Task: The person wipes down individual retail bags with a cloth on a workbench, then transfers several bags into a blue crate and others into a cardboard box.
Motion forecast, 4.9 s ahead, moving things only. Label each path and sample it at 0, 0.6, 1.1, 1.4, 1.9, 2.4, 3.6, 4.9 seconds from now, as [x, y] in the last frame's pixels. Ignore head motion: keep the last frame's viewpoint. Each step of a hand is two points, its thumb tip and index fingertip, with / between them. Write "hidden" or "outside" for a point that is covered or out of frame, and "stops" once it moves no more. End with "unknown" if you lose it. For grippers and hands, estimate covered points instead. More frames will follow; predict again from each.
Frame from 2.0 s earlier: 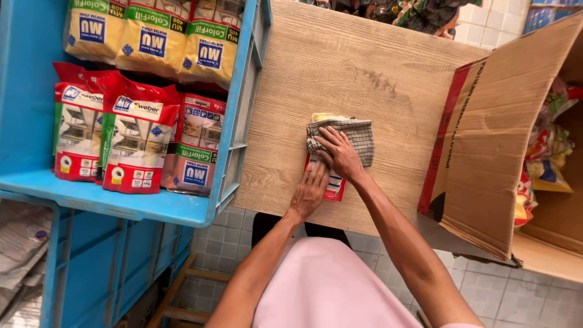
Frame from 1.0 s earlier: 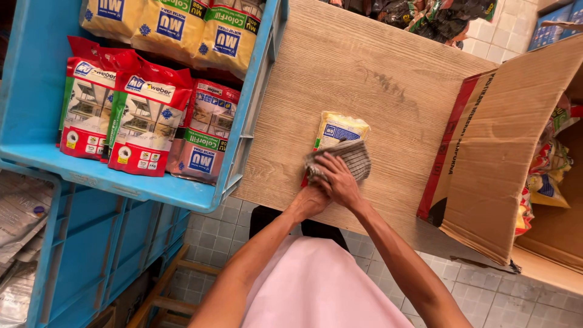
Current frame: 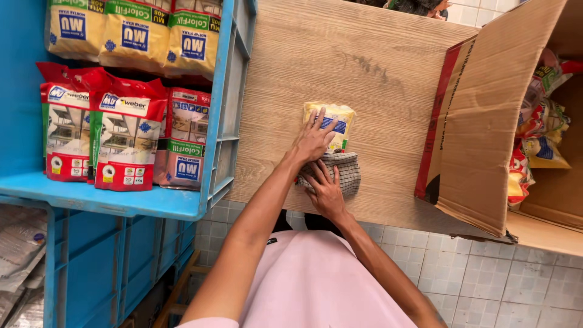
grey checked cloth: [333, 174] [336, 186] [341, 170] [343, 164] [351, 153] [340, 162] [347, 144] [339, 157]
left hand: [334, 133]/[337, 122] [325, 124]/[330, 118] [323, 124]/[331, 117] [320, 144]/[322, 125] [318, 146]/[317, 127] [319, 155]/[316, 128] [319, 145]/[316, 125] [301, 140]/[317, 126]
right hand: [302, 188]/[301, 173] [311, 201]/[307, 182] [320, 164]/[327, 145] [333, 168]/[330, 143] [350, 149]/[351, 133] [321, 156]/[328, 136] [331, 121]/[345, 108] [316, 154]/[315, 131]

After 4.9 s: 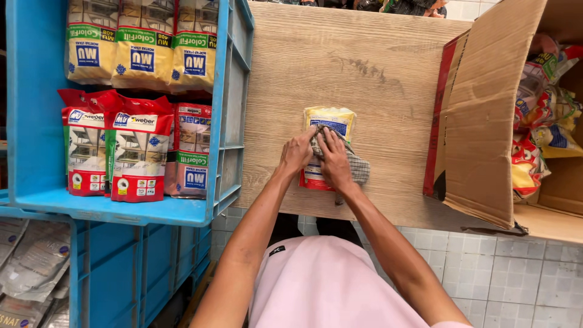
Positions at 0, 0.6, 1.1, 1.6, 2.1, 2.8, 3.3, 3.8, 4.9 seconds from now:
grey checked cloth: [342, 159] [350, 181] [393, 168] stops
yellow ColorFill grout bag: [326, 149] [326, 148] [326, 147] [325, 147] [332, 146] [305, 149] [320, 152] stops
left hand: [303, 144]/[319, 130] [310, 146]/[319, 129] [315, 146]/[319, 127] [321, 155]/[315, 136] [344, 157]/[320, 135] [308, 152]/[288, 141] [315, 146]/[294, 130] [318, 155]/[307, 137] [328, 161]/[315, 139]
right hand: [319, 157]/[317, 135] [356, 175]/[353, 167] [352, 173]/[378, 155] [335, 166]/[336, 174] [347, 167]/[343, 167] [301, 187]/[302, 181] [316, 183]/[312, 179] [319, 152]/[323, 135] [351, 160]/[360, 142]

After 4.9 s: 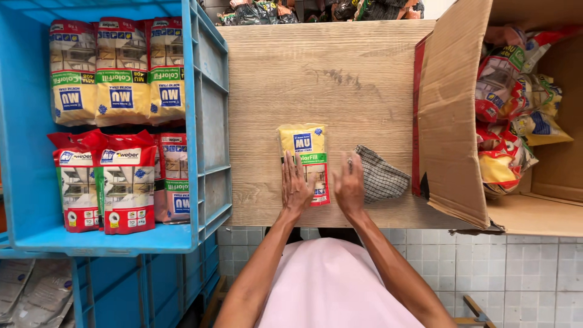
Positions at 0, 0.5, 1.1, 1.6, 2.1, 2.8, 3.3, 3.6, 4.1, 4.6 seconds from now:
grey checked cloth: [380, 177] [336, 174] [331, 146] [330, 144] [302, 142] [318, 136] [336, 162] [338, 149] [351, 181] [346, 192]
right hand: [335, 170]/[342, 152] [312, 181]/[316, 163] [305, 144]/[309, 129] [302, 144]/[305, 131] [272, 150]/[271, 138] [299, 146]/[293, 133] [312, 165]/[318, 145] [311, 152]/[313, 133] [342, 184]/[335, 174] [333, 197]/[321, 182]

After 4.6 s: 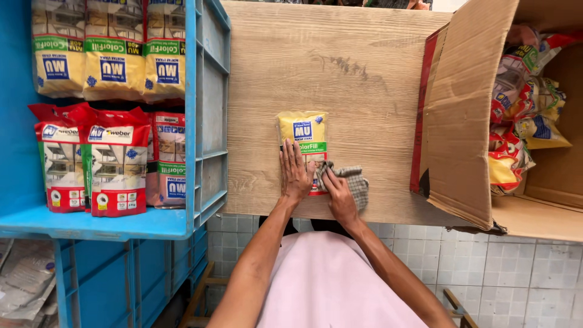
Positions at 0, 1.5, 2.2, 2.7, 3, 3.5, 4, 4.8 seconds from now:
grey checked cloth: [345, 185] [322, 142] [305, 148] [304, 156] [311, 131] [324, 147] [327, 176] [337, 183]
left hand: [313, 162]/[297, 142] [330, 190]/[330, 180] [327, 188]/[327, 188] [328, 190]/[325, 192] [330, 190]/[333, 184] [312, 195]/[289, 155] [310, 192]/[288, 148] [309, 193]/[294, 149]
right hand: [331, 189]/[321, 173] [301, 153]/[294, 136] [289, 174]/[283, 164] [290, 186]/[288, 180] [293, 144]/[285, 127] [305, 157]/[301, 139] [306, 188]/[303, 169] [326, 190]/[316, 176]

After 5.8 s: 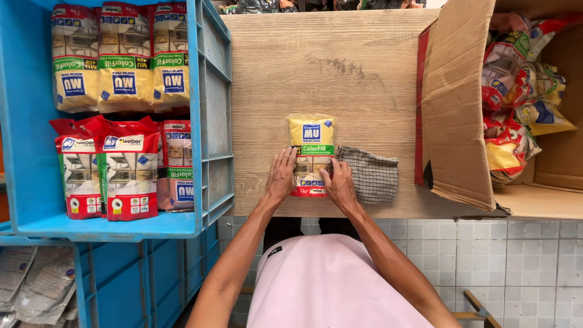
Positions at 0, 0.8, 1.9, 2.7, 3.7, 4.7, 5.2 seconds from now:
yellow ColorFill grout bag: [312, 156] [308, 157] [325, 183] [316, 197] [84, 107] [55, 53] [61, 53]
left hand: [287, 172]/[297, 148] [279, 171]/[300, 143] [315, 179]/[329, 169] [300, 187]/[308, 174] [59, 79]/[58, 63] [70, 60]/[55, 35] [71, 62]/[54, 35]
right hand: [322, 169]/[331, 159] [300, 155]/[325, 151] [329, 178]/[332, 162] [338, 232]/[337, 171] [84, 141]/[102, 94] [65, 86]/[62, 51] [68, 86]/[65, 54]

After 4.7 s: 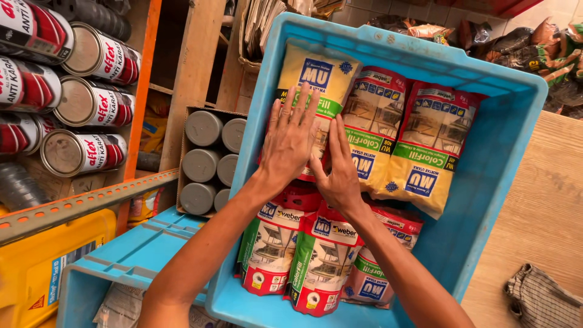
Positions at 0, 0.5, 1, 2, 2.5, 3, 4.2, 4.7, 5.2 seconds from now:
left hand: [320, 123]/[318, 92] [321, 125]/[314, 90] [339, 200]/[334, 165] outside outside outside outside outside outside
right hand: [310, 156]/[330, 120] [310, 154]/[324, 120] [388, 244]/[396, 205] outside outside outside outside outside outside

